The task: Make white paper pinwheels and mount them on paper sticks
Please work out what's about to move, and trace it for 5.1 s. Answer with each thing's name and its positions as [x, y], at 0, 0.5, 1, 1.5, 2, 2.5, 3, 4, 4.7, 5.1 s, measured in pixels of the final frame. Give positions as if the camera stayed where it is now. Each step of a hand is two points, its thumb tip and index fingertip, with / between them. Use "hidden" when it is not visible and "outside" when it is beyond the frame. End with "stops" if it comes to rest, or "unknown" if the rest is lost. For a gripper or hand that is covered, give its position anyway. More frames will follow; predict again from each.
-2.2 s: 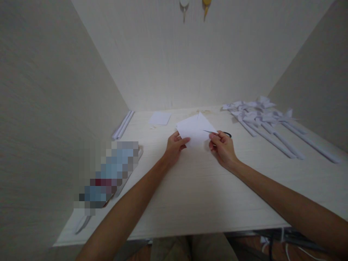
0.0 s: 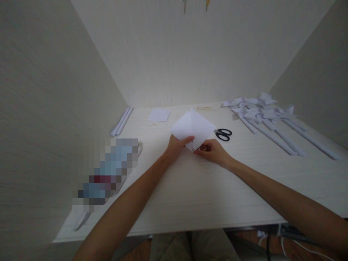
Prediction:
left hand: [195, 137]/[191, 128] [195, 137]/[191, 129] [197, 139]/[192, 129] [184, 128]/[184, 129] [194, 137]/[192, 140] [194, 136]/[193, 132] [193, 135]/[191, 134] stops
right hand: [194, 152]/[196, 154] [194, 154]/[199, 154] [194, 152]/[197, 155] [194, 150]/[198, 152] [209, 132]/[211, 135] [207, 134]/[209, 135] [195, 143]/[197, 151] [194, 151]/[195, 153] [193, 150]/[197, 154] [194, 149]/[198, 153]

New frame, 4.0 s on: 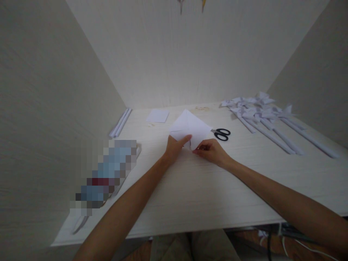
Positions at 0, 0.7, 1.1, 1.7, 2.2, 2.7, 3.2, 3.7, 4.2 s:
left hand: [192, 135]/[188, 133] [193, 136]/[190, 133] [192, 135]/[188, 132] [185, 131]/[184, 132] [194, 139]/[191, 130] [192, 136]/[190, 135] stops
right hand: [193, 152]/[194, 153] [192, 150]/[196, 154] [193, 150]/[197, 153] [202, 136]/[205, 139] [205, 133]/[208, 139] [194, 146]/[195, 152] [193, 149]/[195, 152] [192, 148]/[194, 155] [192, 152]/[196, 153]

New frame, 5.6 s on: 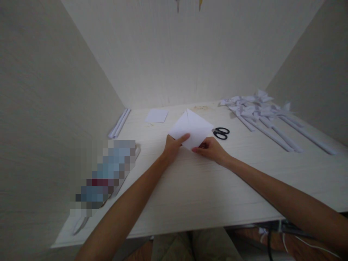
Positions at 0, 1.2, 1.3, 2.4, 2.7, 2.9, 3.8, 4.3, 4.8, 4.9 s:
white paper square with diagonal slits: [190, 130] [183, 131] [183, 131] [185, 132] [189, 136] [191, 137] [193, 139] stops
left hand: [190, 133]/[187, 130] [185, 131]/[180, 129] [185, 132]/[180, 129] [185, 132]/[182, 130] [189, 136]/[185, 135] [190, 138]/[186, 136] [192, 138]/[189, 140] stops
right hand: [192, 150]/[198, 153] [198, 138]/[202, 141] [198, 139]/[202, 141] [201, 139]/[202, 131] [202, 140]/[199, 138] [201, 140]/[201, 141] [198, 138]/[200, 142] stops

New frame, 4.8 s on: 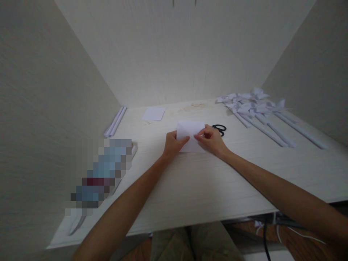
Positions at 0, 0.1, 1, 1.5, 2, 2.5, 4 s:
white paper square with diagonal slits: [191, 136] [191, 136] [192, 140] [194, 148] [194, 149] [193, 143] [190, 136]
left hand: [190, 137]/[187, 138] [190, 137]/[188, 138] [192, 139]/[189, 135] [193, 149]/[192, 144] [193, 150]/[192, 147] [192, 144]/[189, 141] [190, 135]/[187, 134]
right hand: [195, 136]/[197, 139] [195, 136]/[197, 139] [195, 140]/[201, 121] [195, 149]/[193, 126] [196, 149]/[193, 126] [199, 135]/[197, 125] [193, 137]/[195, 139]

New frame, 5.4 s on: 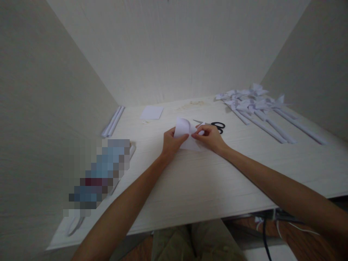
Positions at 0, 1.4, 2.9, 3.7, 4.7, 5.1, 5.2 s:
white paper square with diagonal slits: [189, 135] [191, 137] [193, 148] [192, 143] [188, 133] stops
left hand: [190, 134]/[187, 131] [190, 136]/[185, 131] [191, 151]/[192, 138] [190, 144]/[187, 133] [188, 133]/[181, 127] stops
right hand: [192, 136]/[196, 136] [194, 136]/[203, 121] [194, 149]/[193, 129] [195, 140]/[197, 125] [190, 136]/[193, 139] stops

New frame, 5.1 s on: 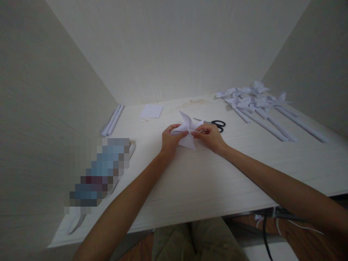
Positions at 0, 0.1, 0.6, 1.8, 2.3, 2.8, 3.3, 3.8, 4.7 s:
white paper square with diagonal slits: [189, 131] [189, 131] [189, 132] [191, 133] [192, 135] [192, 143] [190, 137] [180, 129] [185, 129]
left hand: [189, 132]/[182, 126] [189, 132]/[182, 126] [189, 133]/[183, 126] [191, 135]/[185, 127] [191, 135]/[187, 126] [191, 144]/[190, 130] [189, 137]/[184, 125] [179, 128]/[172, 121] [187, 131]/[180, 123]
right hand: [191, 134]/[195, 136] [191, 133]/[195, 136] [191, 133]/[196, 137] [192, 133]/[198, 128] [194, 136]/[201, 119] [194, 144]/[194, 124] [194, 136]/[198, 118] [192, 141]/[189, 131] [190, 135]/[191, 137]

